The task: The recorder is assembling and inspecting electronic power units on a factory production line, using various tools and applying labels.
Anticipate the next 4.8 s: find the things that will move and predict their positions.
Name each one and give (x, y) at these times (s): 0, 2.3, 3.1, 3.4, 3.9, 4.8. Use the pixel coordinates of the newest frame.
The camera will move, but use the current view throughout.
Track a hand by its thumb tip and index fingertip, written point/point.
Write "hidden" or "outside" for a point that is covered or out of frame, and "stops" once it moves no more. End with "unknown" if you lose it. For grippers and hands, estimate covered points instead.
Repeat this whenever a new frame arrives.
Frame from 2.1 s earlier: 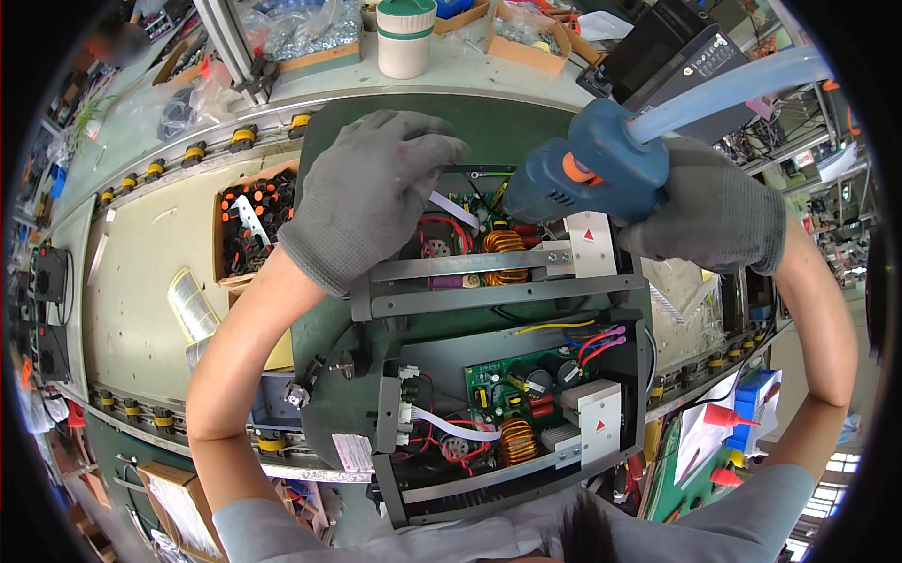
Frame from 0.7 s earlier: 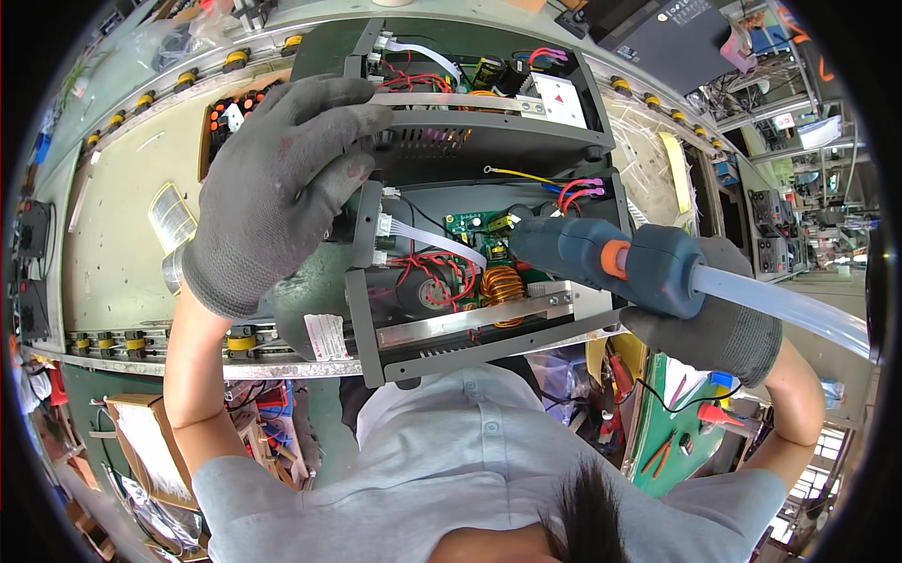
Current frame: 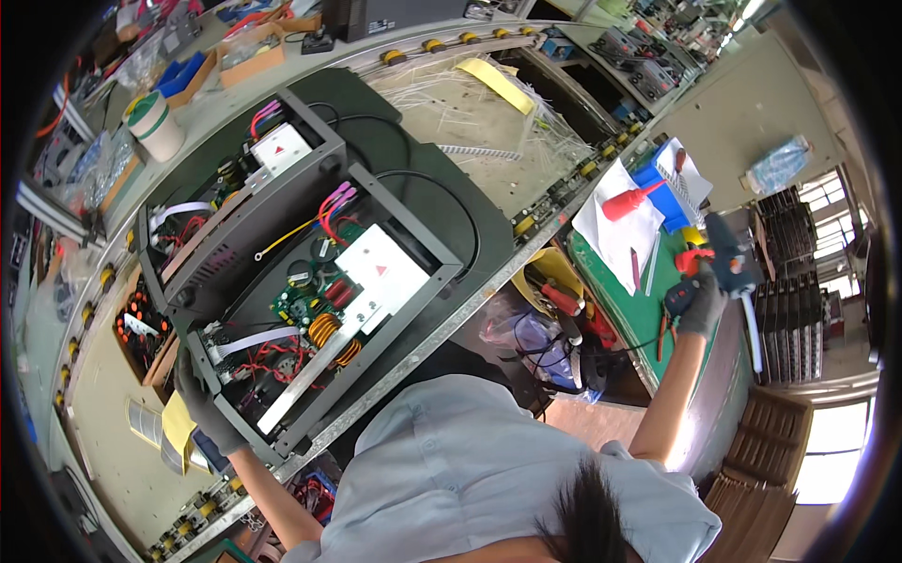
blue hot glue gun: (724, 259) hidden hidden hidden hidden (642, 242)
red pneumatic screwdriver: hidden outside (529, 52) (595, 73) (553, 146) (510, 138)
left hand: (202, 372)/(183, 352) (247, 427)/(245, 420) (205, 456)/(205, 443) (190, 458)/(190, 444) (260, 322)/(302, 328) (260, 283)/(292, 289)
right hand: (701, 260)/(703, 257) outside (570, 79)/(455, 25) (609, 111)/(517, 35) (695, 162)/(603, 33) (614, 131)/(546, 48)

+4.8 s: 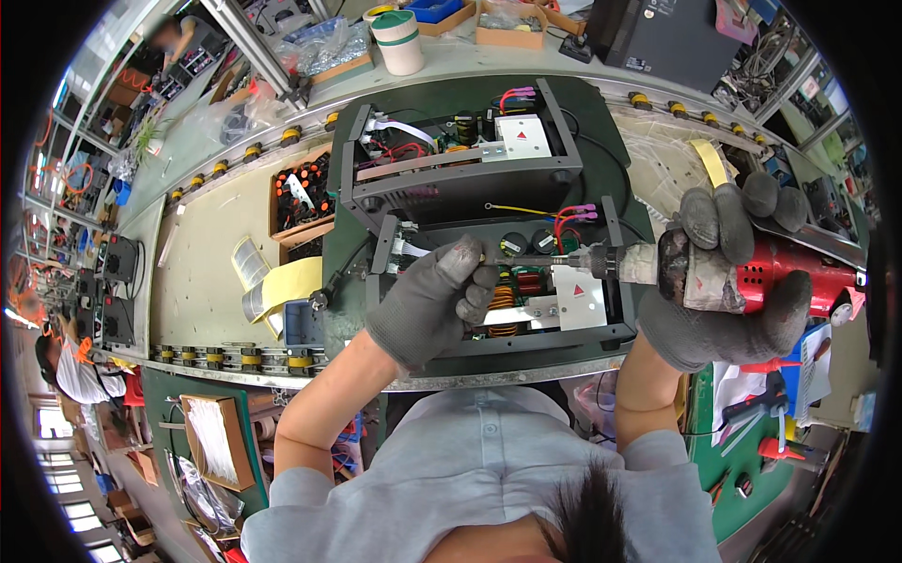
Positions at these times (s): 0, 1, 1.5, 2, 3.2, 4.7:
red pneumatic screwdriver: (733, 272) (751, 273) (748, 266) (724, 235) (700, 219) (658, 156)
left hand: (464, 239)/(484, 259) (497, 178)/(498, 182) (510, 219)/(508, 209) (563, 195)/(555, 203) (569, 221)/(554, 223) (558, 222)/(555, 220)
right hand: (798, 316)/(792, 216) (803, 315)/(798, 232) (789, 299)/(783, 225) (759, 250)/(749, 192) (698, 198)/(682, 163) (587, 173)/(602, 129)

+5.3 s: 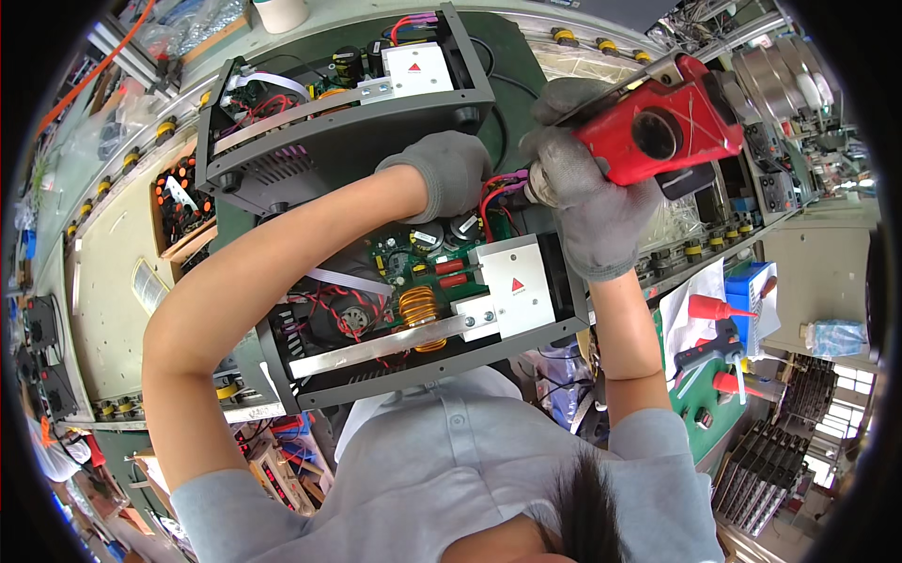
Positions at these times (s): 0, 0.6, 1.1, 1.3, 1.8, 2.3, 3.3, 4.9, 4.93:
red pneumatic screwdriver: (641, 138) (636, 150) (738, 137) (731, 43) outside outside outside outside outside
gray metal power unit: (345, 113) (345, 113) (345, 113) (333, 109) (323, 142) stops
left hand: (472, 185)/(468, 182) (459, 190)/(460, 185) (451, 175)/(446, 175) (326, 103)/(331, 105) (295, 168)/(301, 166) (302, 59)/(330, 64) (305, 32)/(327, 69) (352, 74)/(356, 72) (346, 78)/(350, 77)
right hand: (543, 143)/(562, 91) (533, 154)/(572, 102) (698, 95)/(677, 40) unknown

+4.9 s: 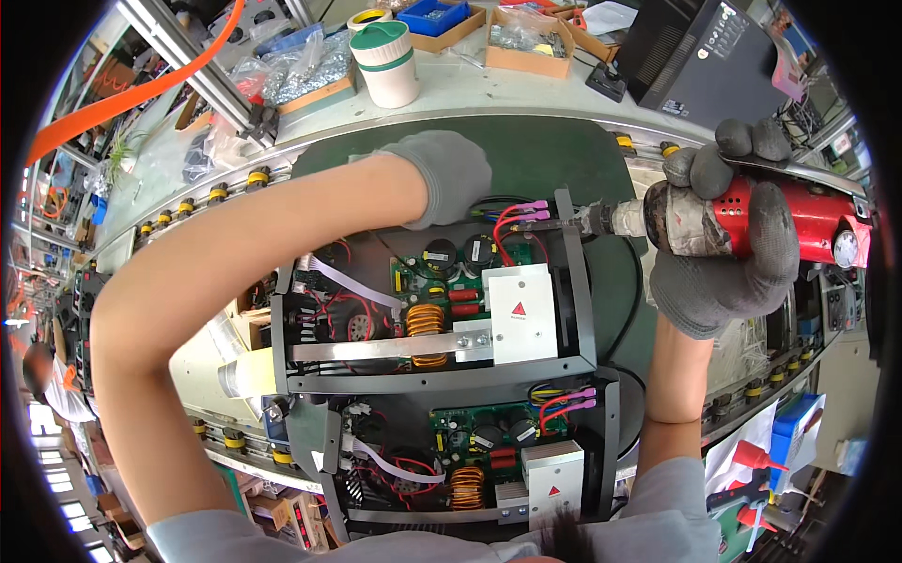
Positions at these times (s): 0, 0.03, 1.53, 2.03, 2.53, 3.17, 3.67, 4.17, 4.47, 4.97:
red pneumatic screwdriver: (733, 221) (734, 220) (671, 184) (663, 147) (669, 159) (646, 136) (660, 127) (649, 282) (681, 211) (712, 414)
gray metal power unit: (434, 303) (434, 303) (434, 303) (434, 303) (434, 303) (434, 303) (434, 303) (441, 292) (437, 246) (432, 237)
left hand: (470, 207)/(474, 200) (463, 210)/(467, 204) (494, 227)/(501, 237) (499, 231)/(507, 240) (503, 229)/(508, 233) (498, 233)/(491, 236) (475, 208)/(461, 201) (345, 382)/(332, 333) (305, 260)/(325, 268) (291, 438)/(296, 371)
right hand: (772, 211)/(754, 128) (771, 212)/(752, 130) (629, 170)/(633, 97) (595, 155)/(605, 89) (657, 166)/(609, 98) (558, 170)/(567, 115) (596, 149)/(606, 100) (649, 310)/(638, 271) (655, 236)/(647, 201) (687, 438)/(690, 387)

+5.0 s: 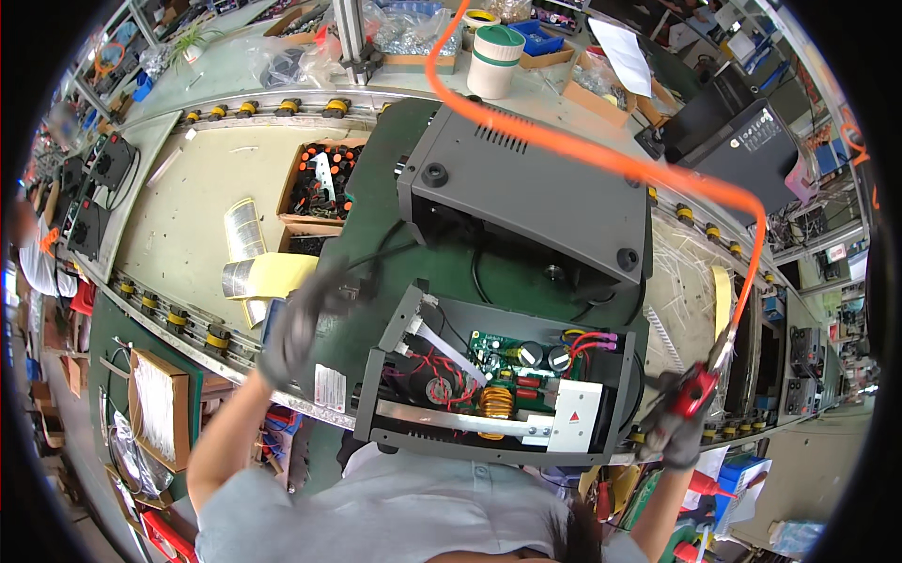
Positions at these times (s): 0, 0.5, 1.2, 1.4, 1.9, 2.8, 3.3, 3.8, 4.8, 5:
red pneumatic screwdriver: (684, 401) (675, 443) (643, 407) (641, 405) (645, 395) (731, 435) (716, 442) (677, 378) (577, 98) (573, 96)
gray metal power unit: (496, 380) (474, 381) (485, 357) stops
left hand: (335, 316)/(349, 264) (366, 364)/(364, 313) (319, 240)/(315, 239) (333, 242)/(334, 238) (276, 214)/(290, 210) (256, 201)/(301, 191) (265, 248)/(305, 204) (288, 235)/(324, 249) (374, 188)/(396, 222) (380, 173)/(405, 203)
right hand: (662, 416)/(667, 379) (651, 459)/(662, 399) (660, 410)/(671, 343) (652, 403)/(655, 344) (659, 393)/(657, 336) (766, 457)/(809, 332) (756, 488)/(832, 299) (806, 442)/(848, 178) (661, 44)/outside (613, 41)/outside

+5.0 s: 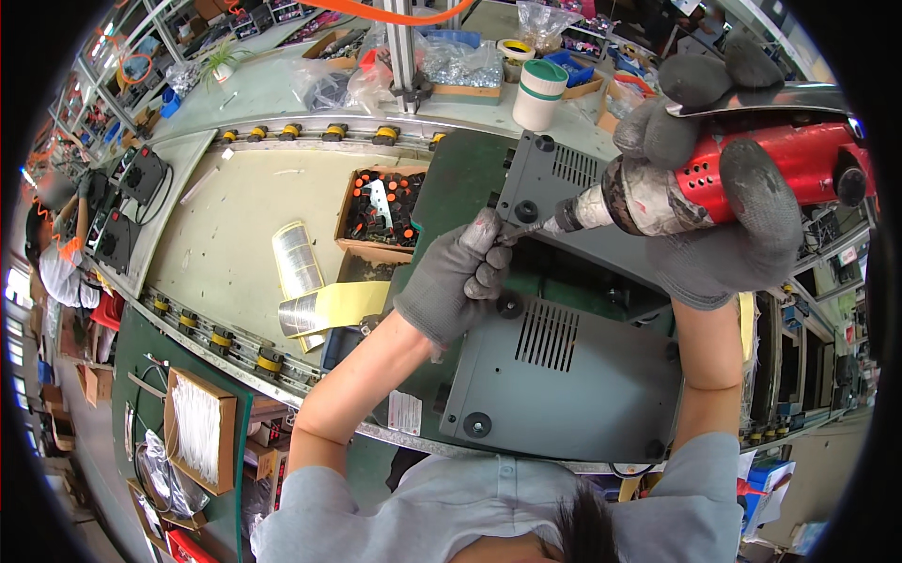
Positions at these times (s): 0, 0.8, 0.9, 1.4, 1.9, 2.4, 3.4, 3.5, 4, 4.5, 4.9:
red pneumatic screwdriver: (698, 183) (631, 68) (627, 68) (588, 52) (587, 53) (797, 206) (778, 185) (769, 181) (752, 158) (801, 219) (832, 398)
left hand: (484, 209)/(503, 237) (426, 256)/(442, 232) (423, 251)/(439, 234) (424, 244)/(439, 236) (440, 230)/(461, 232) (523, 254)/(547, 279) (565, 272)/(589, 254) (567, 262)/(586, 254) (589, 270)/(598, 264) (591, 262)/(600, 283) (609, 336)/(617, 359)
right hand: (736, 159)/(693, 58) (604, 59)/(593, 47) (599, 56)/(587, 45) (562, 46)/(552, 45) (574, 42)/(566, 29) (859, 195)/(792, 50) (762, 175)/(758, 153) (757, 170)/(753, 150) (732, 151)/(727, 139) (810, 207)/(797, 162) unknown

